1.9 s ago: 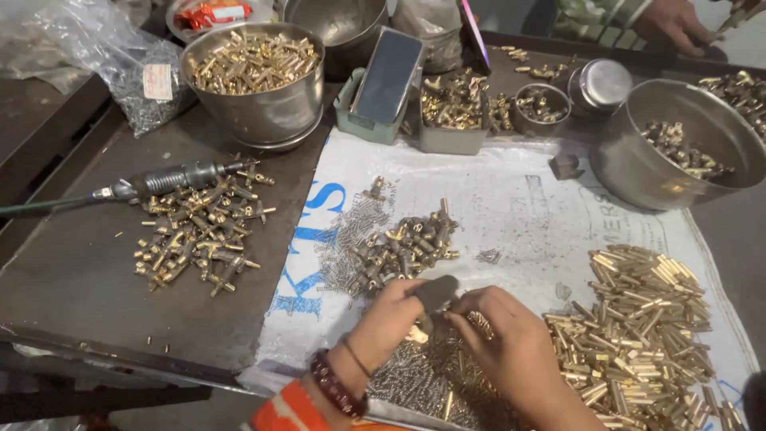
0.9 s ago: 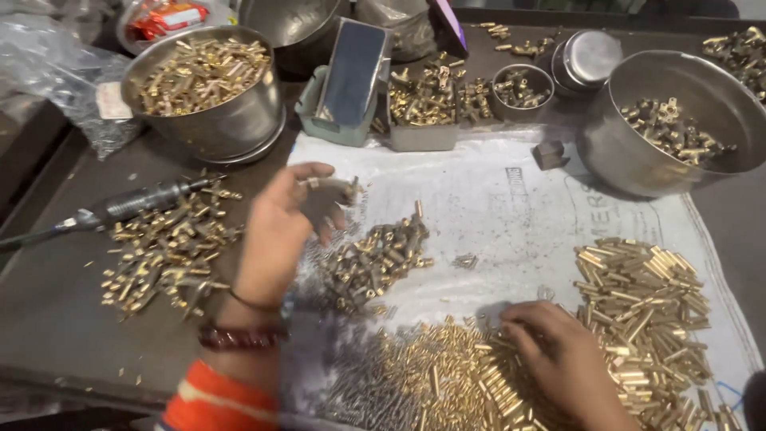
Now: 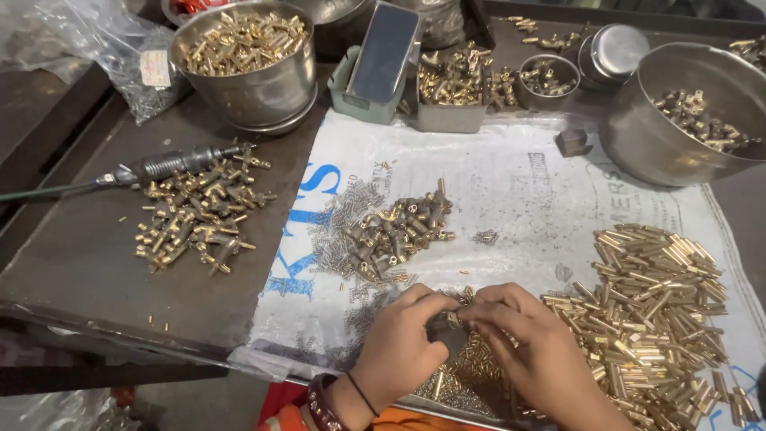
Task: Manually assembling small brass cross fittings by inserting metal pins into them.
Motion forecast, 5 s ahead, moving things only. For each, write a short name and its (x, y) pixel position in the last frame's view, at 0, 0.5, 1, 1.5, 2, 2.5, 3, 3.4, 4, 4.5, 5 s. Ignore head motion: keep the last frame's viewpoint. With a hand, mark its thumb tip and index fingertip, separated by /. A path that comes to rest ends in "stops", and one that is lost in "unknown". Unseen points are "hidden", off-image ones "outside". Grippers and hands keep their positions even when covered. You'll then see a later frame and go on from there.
brass cross fitting: (451, 317) (420, 298) (431, 322) (438, 335) (442, 292) (434, 296) (435, 308) (437, 313) hidden hidden hidden
brass cross fitting: hidden hidden hidden hidden hidden hidden hidden hidden (438, 247) (434, 282) (445, 304)
left hand: (441, 340)/(454, 309) (438, 314)/(442, 293) (436, 346)/(451, 325) (451, 357)/(459, 346) (445, 262)/(462, 279) (429, 265)/(450, 302) (432, 277)/(443, 308) (435, 280)/(446, 301) (439, 290)/(441, 265) (441, 295)/(453, 283) (446, 323)/(455, 293)
right hand: (479, 335)/(464, 313) (461, 353)/(464, 335) (481, 312)/(470, 296) (460, 325)/(446, 315) (487, 267)/(482, 258) (471, 276)/(468, 265) (450, 308)/(452, 293) (448, 309)/(452, 294) (462, 243)/(459, 227) (471, 316)/(473, 299) (475, 306)/(464, 292)

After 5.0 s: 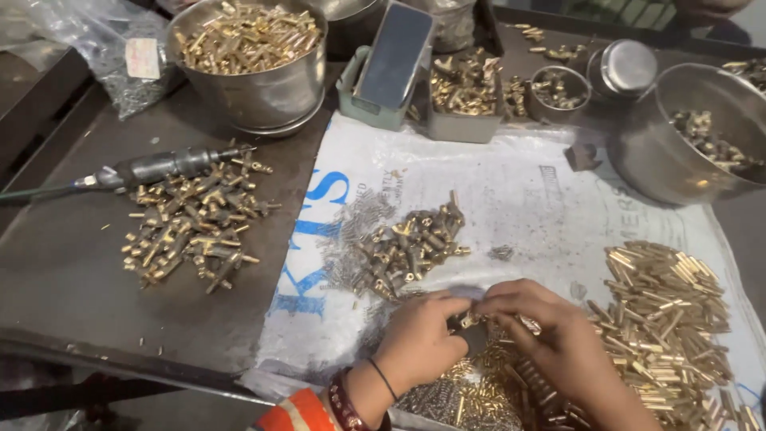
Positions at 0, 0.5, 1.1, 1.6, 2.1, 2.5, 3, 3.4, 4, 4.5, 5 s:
brass cross fitting: (464, 320) (467, 311) (465, 307) (477, 325) (467, 350) (448, 318) (447, 313) (450, 318) hidden hidden hidden
brass cross fitting: hidden hidden hidden hidden hidden hidden hidden hidden (475, 255) (456, 285) (461, 318)
left hand: (467, 339)/(473, 308) (460, 336)/(481, 314) (465, 334)/(475, 303) (484, 354)/(494, 341) (480, 333)/(480, 343) (455, 286)/(467, 316) (442, 276)/(462, 309) (452, 287)/(468, 303) (452, 296)/(469, 294) (467, 307)/(476, 292) (470, 336)/(481, 309)
right hand: (500, 324)/(489, 309) (510, 322)/(501, 306) (517, 313)/(506, 298) (498, 321)/(491, 317) (489, 339)/(487, 320) (493, 314)/(485, 304) (476, 317)/(471, 296) (465, 324)/(470, 307) (492, 268)/(491, 260) (490, 340)/(492, 326) (488, 321)/(490, 302)

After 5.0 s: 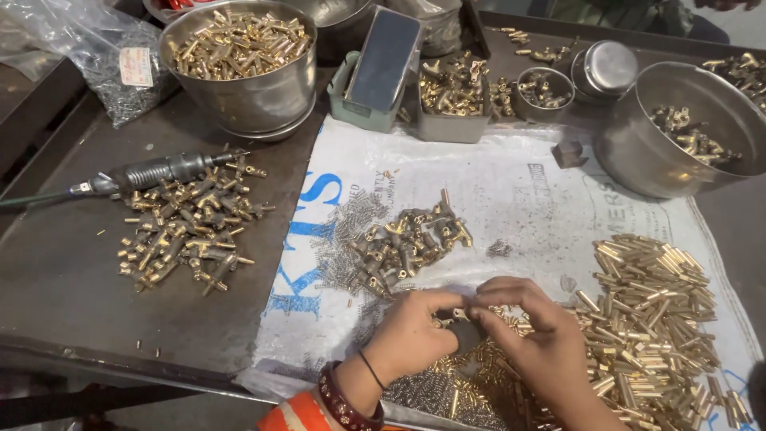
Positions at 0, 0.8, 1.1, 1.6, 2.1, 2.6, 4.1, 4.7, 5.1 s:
brass cross fitting: (455, 315) (451, 300) (459, 313) (466, 319) (464, 344) (457, 320) (444, 318) hidden hidden
left hand: (464, 333)/(474, 305) (456, 321)/(472, 303) (463, 335)/(467, 320) (471, 340)/(478, 323) (466, 328)/(472, 333) (455, 306)/(467, 307) (446, 293)/(455, 302) (278, 232)/(270, 194) (372, 270)/(366, 255)
right hand: (481, 316)/(483, 298) (569, 283)/(566, 270) (497, 306)/(484, 292) (490, 308)/(488, 314) (470, 333)/(486, 323) (490, 308)/(489, 299) (460, 319)/(463, 303) (503, 301)/(503, 290) (501, 307)/(500, 297)

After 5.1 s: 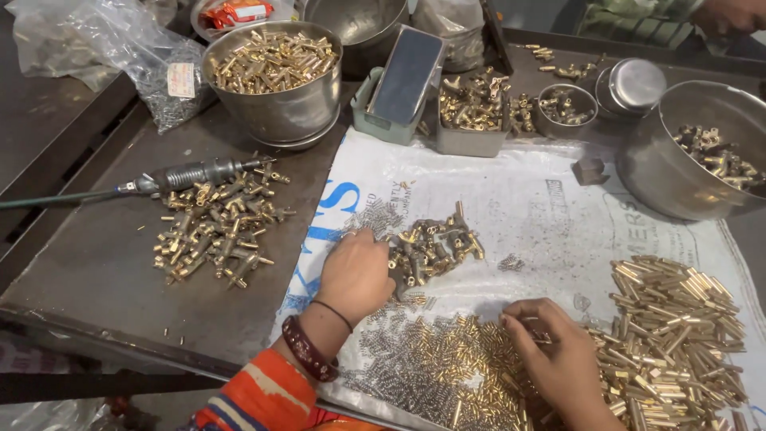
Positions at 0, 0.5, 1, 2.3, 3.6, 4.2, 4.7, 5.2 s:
brass cross fitting: (393, 257) (373, 230) (461, 315) (460, 325) (442, 368) (402, 321) (457, 294) (464, 279)
pile of small steel springs: (405, 362) (405, 362) (405, 362) (405, 362) (454, 330) (507, 245) stops
left hand: (382, 278)/(378, 263) (373, 261)/(382, 226) (451, 338)/(469, 288) (442, 346)/(451, 321) (437, 391)/(450, 383) (397, 341)/(403, 336) (463, 323)/(475, 313) (459, 303)/(479, 282)
right hand: (510, 323)/(510, 312) (480, 323)/(471, 313) (499, 311)/(495, 287) (534, 329)/(526, 316) outside/(461, 420) (477, 416)/(457, 405) (495, 298)/(477, 275) (558, 351)/(546, 331)

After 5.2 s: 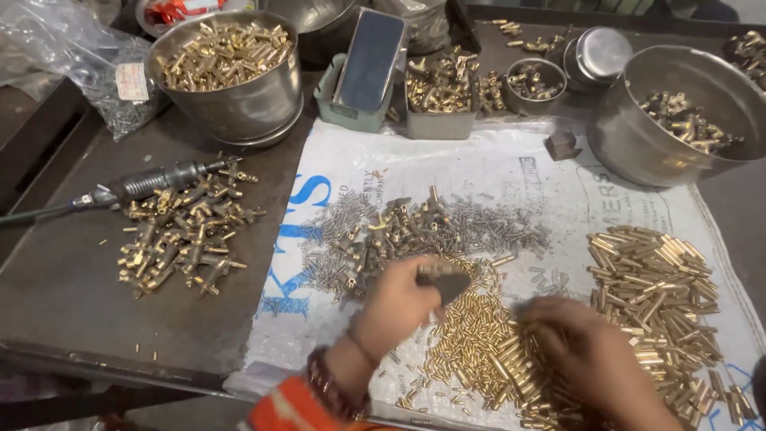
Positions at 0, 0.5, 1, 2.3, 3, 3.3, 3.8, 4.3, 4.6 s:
brass cross fitting: (440, 269) (420, 346) (434, 335) (390, 331) (403, 336) (403, 348) hidden hidden hidden
brass cross fitting: hidden hidden hidden hidden hidden hidden (386, 240) (411, 300) (439, 355)
left hand: (437, 294)/(456, 272) (418, 374)/(448, 347) (442, 357)/(456, 339) (387, 307)/(410, 326) (394, 304)/(409, 329) (397, 316)/(412, 325) (438, 350)/(441, 377) (420, 339)/(428, 311) (441, 386)/(455, 375)
right hand: (538, 333)/(525, 315) (515, 305)/(515, 294) (502, 273)/(501, 265) (446, 311)/(440, 296) (418, 335)/(417, 320) (408, 341)/(407, 324) (387, 257)/(384, 236) (434, 303)/(424, 289) (451, 307)/(446, 295)

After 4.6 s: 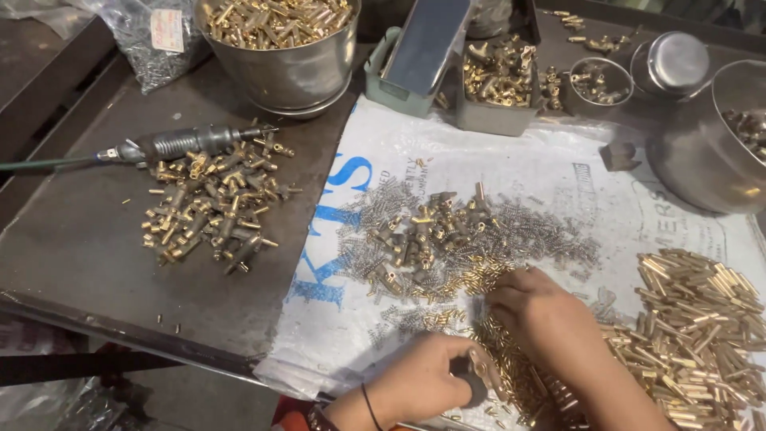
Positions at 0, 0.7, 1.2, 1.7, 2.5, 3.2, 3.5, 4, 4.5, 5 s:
brass cross fitting: (481, 362) (465, 347) (447, 327) (463, 344) (476, 378) (443, 353) (441, 347) (443, 351) hidden hidden
brass cross fitting: hidden hidden hidden hidden hidden hidden hidden hidden (436, 259) (451, 276)
left hand: (482, 394)/(497, 385) (467, 375)/(486, 353) (452, 351)/(475, 331) (463, 375)/(487, 350) (478, 358)/(485, 367) (448, 321)/(460, 342) (439, 318)/(458, 332) (439, 320)/(455, 326) (482, 367)/(491, 391) (467, 340)/(474, 334)
right hand: (496, 313)/(490, 299) (485, 359)/(485, 343) (554, 361)/(547, 335) (543, 341)/(527, 303) (491, 366)/(487, 312) (481, 339)/(471, 317) (460, 349)/(463, 334) (456, 351)/(462, 335) (429, 277)/(433, 253) (463, 276)/(462, 264)

